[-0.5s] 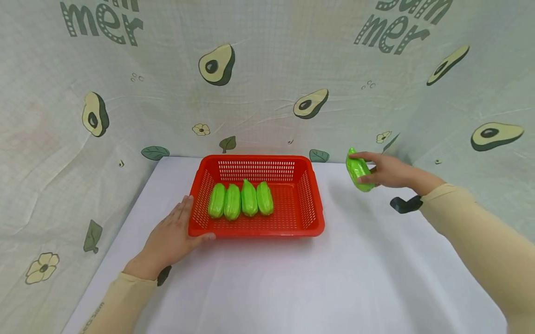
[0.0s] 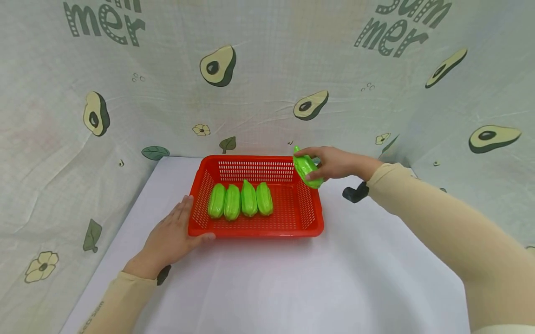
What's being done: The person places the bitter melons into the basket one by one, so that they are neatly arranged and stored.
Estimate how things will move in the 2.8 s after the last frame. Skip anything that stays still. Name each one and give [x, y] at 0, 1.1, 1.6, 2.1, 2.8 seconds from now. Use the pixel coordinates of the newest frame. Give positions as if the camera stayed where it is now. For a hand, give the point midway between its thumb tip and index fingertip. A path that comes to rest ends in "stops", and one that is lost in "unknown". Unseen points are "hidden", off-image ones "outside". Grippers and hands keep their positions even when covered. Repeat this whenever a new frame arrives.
green bitter melon: [308, 170] [280, 196] stops
right hand: [302, 169] [273, 195] stops

